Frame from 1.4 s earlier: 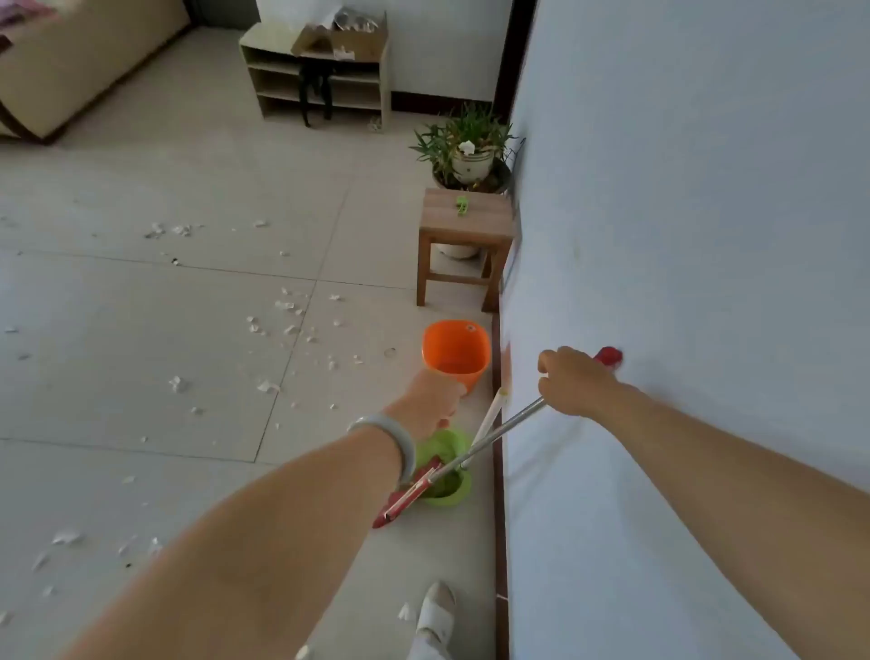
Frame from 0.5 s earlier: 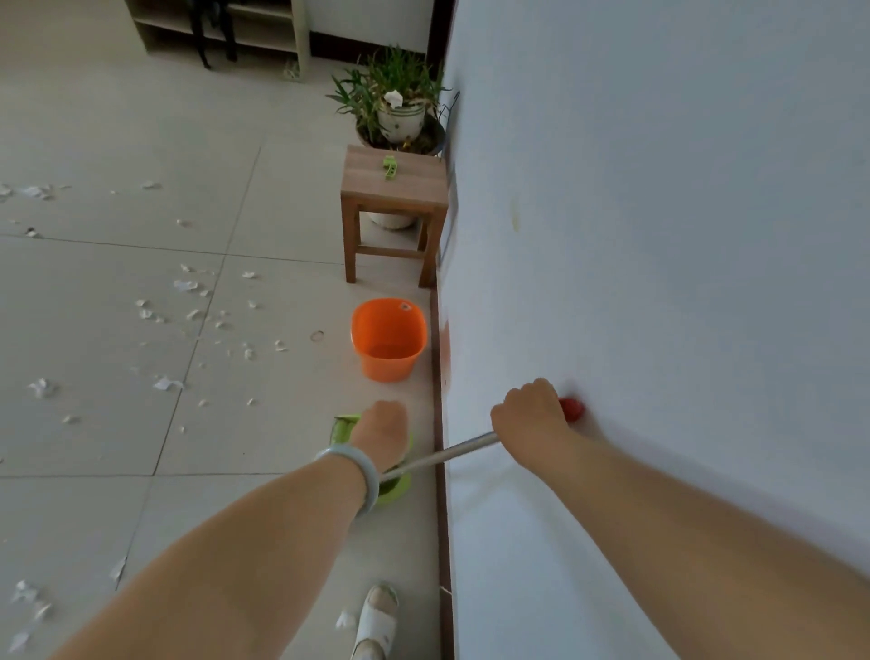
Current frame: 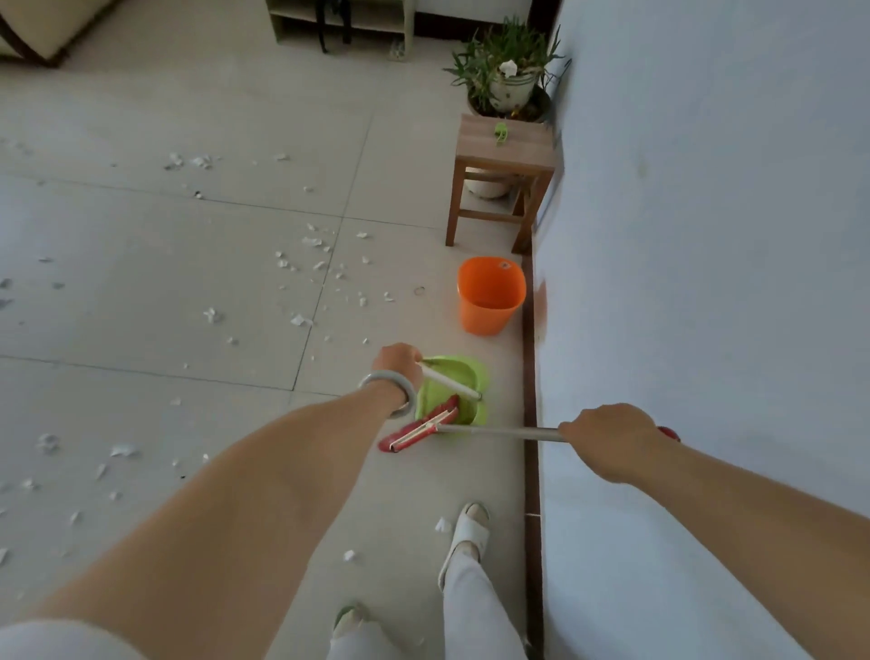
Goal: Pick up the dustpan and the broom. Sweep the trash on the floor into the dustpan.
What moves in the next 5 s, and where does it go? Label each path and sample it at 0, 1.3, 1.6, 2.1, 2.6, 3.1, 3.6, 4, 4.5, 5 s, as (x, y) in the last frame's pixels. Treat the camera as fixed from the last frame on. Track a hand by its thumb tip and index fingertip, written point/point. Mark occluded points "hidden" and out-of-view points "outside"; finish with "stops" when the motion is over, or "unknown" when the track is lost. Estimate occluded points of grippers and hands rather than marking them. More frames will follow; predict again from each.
green dustpan with long white handle: (453, 388) (192, 599) outside outside outside outside (42, 659) outside outside outside
red broom with metal handle: (492, 431) outside outside outside outside outside outside outside (24, 590) (186, 493)
left hand: (412, 359)/(419, 357) outside/(123, 601) outside outside outside outside outside outside outside outside
right hand: (599, 433)/(577, 434) outside outside outside outside outside outside outside (48, 638)/(32, 634) (200, 542)/(186, 534)

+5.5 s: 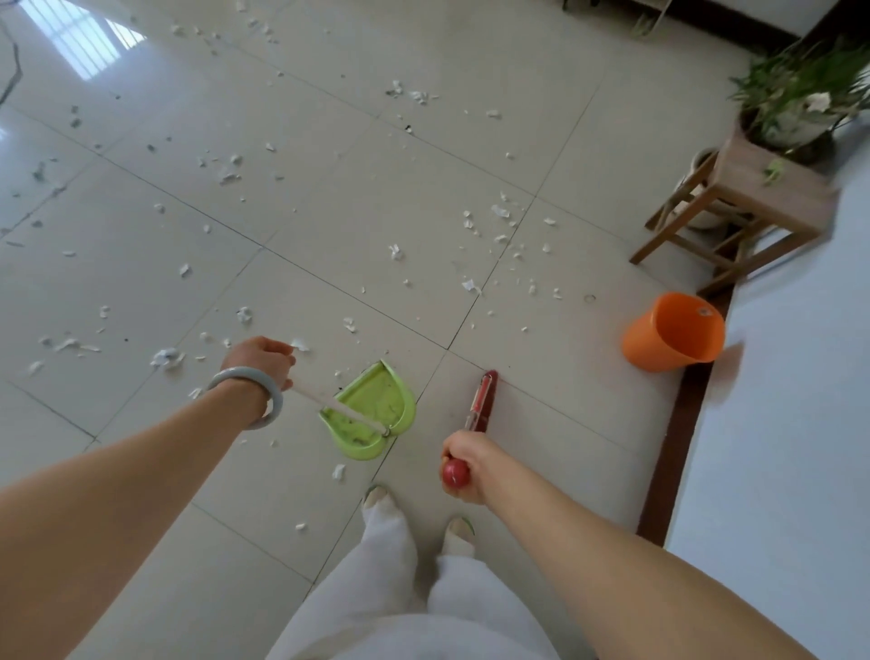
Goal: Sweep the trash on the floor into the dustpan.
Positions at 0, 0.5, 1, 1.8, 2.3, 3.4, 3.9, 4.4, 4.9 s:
green dustpan with long white handle: (368, 411) (310, 355) (304, 352) (244, 536) outside (188, 563) (65, 637) (23, 624) (11, 609)
red broom with metal handle: (476, 416) (412, 349) (428, 342) (353, 390) (337, 602) (273, 371) (204, 446) (197, 386) (65, 454)
left hand: (289, 361)/(294, 350) (245, 336)/(264, 323) (221, 366)/(232, 347) (50, 622)/(51, 590) outside outside outside outside outside
right hand: (449, 464)/(445, 456) (416, 401)/(416, 390) (428, 379)/(424, 370) (446, 338)/(446, 347) (404, 488)/(410, 498) (345, 288)/(346, 304) (280, 372)/(273, 384) (281, 331)/(279, 346) (133, 386)/(136, 395)

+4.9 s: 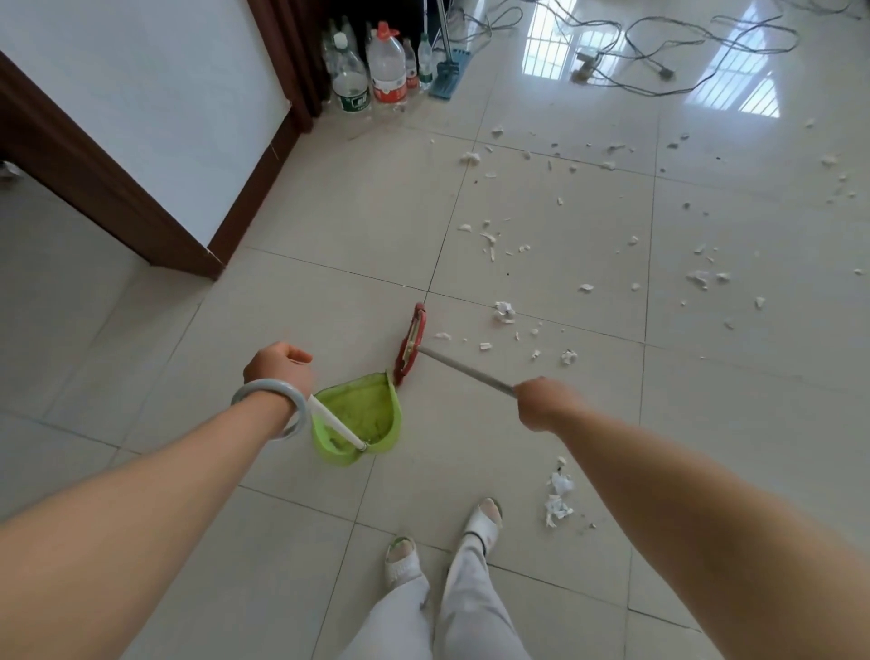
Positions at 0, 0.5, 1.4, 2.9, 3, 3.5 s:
green dustpan with long white handle: (356, 418) (430, 370) (496, 420) (526, 520) (516, 525) (513, 528)
red broom with metal handle: (459, 367) (565, 343) (620, 557) (625, 640) (626, 652) outside
pile of white paper scraps: (559, 497) (559, 497) (567, 503) (606, 572) stops
left hand: (290, 368)/(307, 360) (369, 353)/(384, 348) (453, 371)/(472, 377) (500, 447)/(517, 468) (497, 451)/(514, 472) (511, 472)/(521, 479)
right hand: (536, 401)/(521, 393) (627, 397)/(618, 394) outside outside outside outside

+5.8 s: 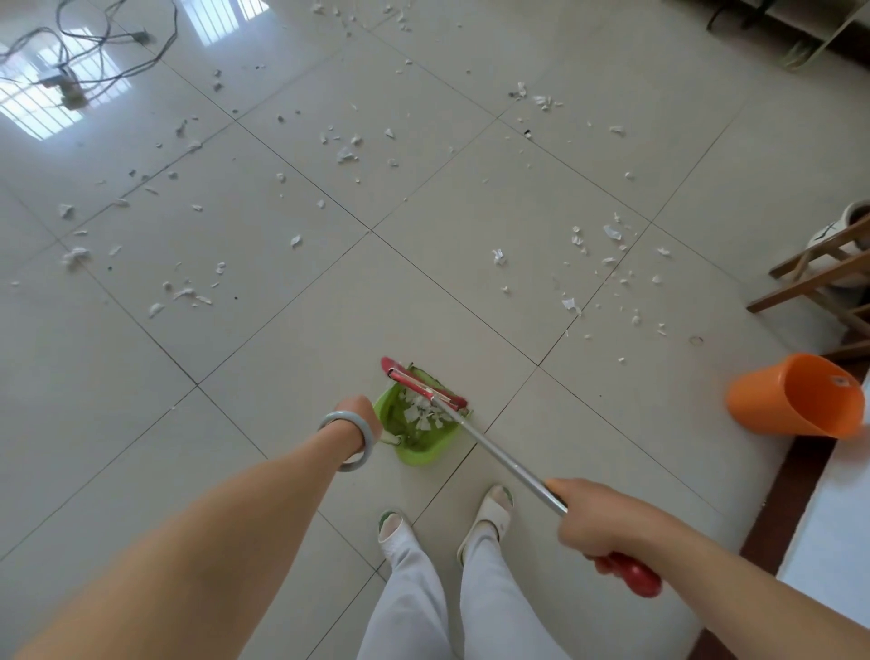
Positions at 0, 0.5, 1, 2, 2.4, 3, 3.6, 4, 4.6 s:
green dustpan with long white handle: (417, 423) (369, 456) (360, 456) (326, 530) (317, 577) (262, 657) outside outside outside
red broom with metal handle: (487, 444) (491, 403) (449, 481) (421, 406) (405, 591) (378, 552) (333, 637) (306, 650) outside
pile of white paper scraps: (426, 411) (379, 444) (372, 442) (338, 510) (330, 552) (279, 626) outside outside outside
left hand: (358, 416)/(361, 436) (304, 449)/(309, 454) (300, 453)/(306, 456) (221, 583)/(232, 570) (223, 605)/(230, 607) outside outside outside outside
right hand: (580, 516)/(550, 515) (544, 462)/(539, 463) (535, 552)/(494, 525) (485, 442)/(483, 450) (501, 640)/(474, 632) (451, 611)/(448, 618) outside outside outside

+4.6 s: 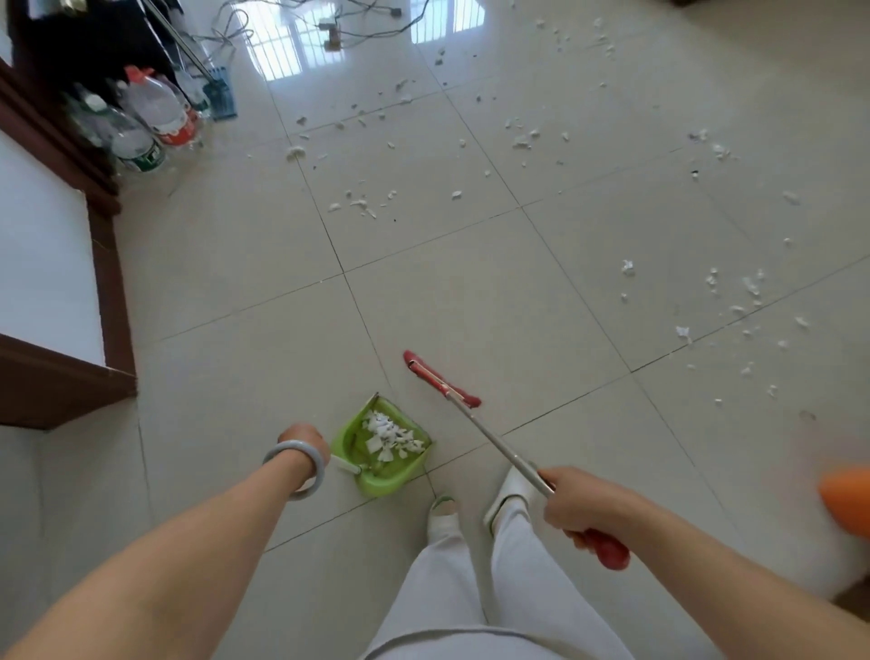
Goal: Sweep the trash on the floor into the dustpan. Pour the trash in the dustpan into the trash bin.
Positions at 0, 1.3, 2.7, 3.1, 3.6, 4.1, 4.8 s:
green dustpan with long white handle: (382, 446) outside outside outside outside outside outside
red broom with metal handle: (489, 435) outside outside outside outside outside outside
pile of white paper scraps: (390, 437) outside outside outside outside hidden hidden
left hand: (313, 436)/(310, 443) outside/(864, 378) outside outside outside outside outside
right hand: (570, 506)/(540, 499) outside outside outside outside outside outside

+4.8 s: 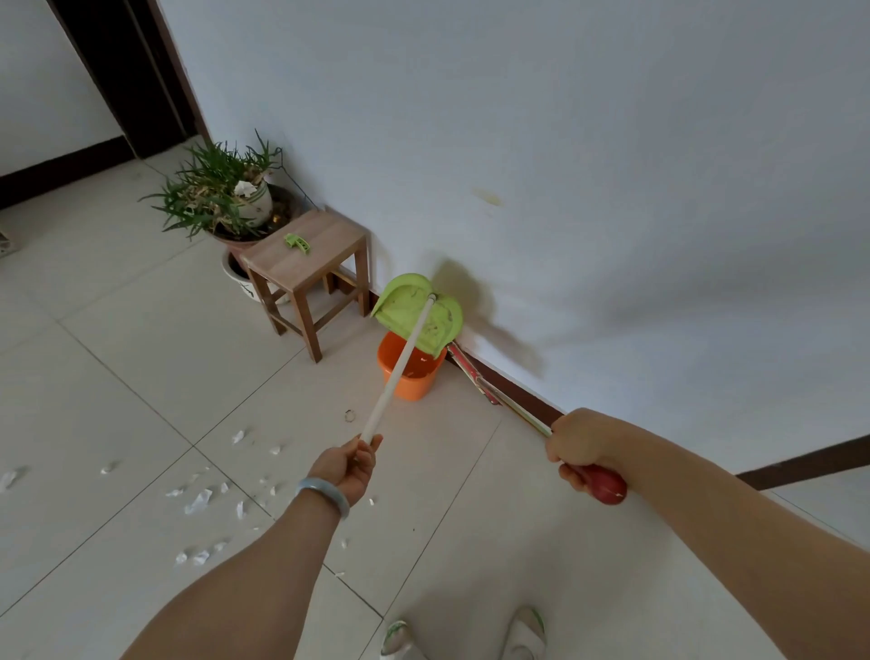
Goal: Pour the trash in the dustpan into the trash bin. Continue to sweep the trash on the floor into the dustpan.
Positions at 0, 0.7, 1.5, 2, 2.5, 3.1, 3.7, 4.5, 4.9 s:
green dustpan with long white handle: (417, 314) (422, 312) (409, 404) (273, 657) outside outside outside outside (141, 606)
red broom with metal handle: (513, 406) (524, 422) (505, 516) (444, 549) outside outside outside (219, 480) (295, 398)
left hand: (359, 439)/(374, 435) (339, 428)/(354, 423) (200, 514)/(224, 501) outside outside outside outside outside outside
right hand: (566, 453)/(558, 456) (577, 472)/(566, 476) (541, 542)/(539, 543) (473, 609)/(467, 602) outside outside outside (284, 439)/(271, 437) (345, 401)/(342, 402)

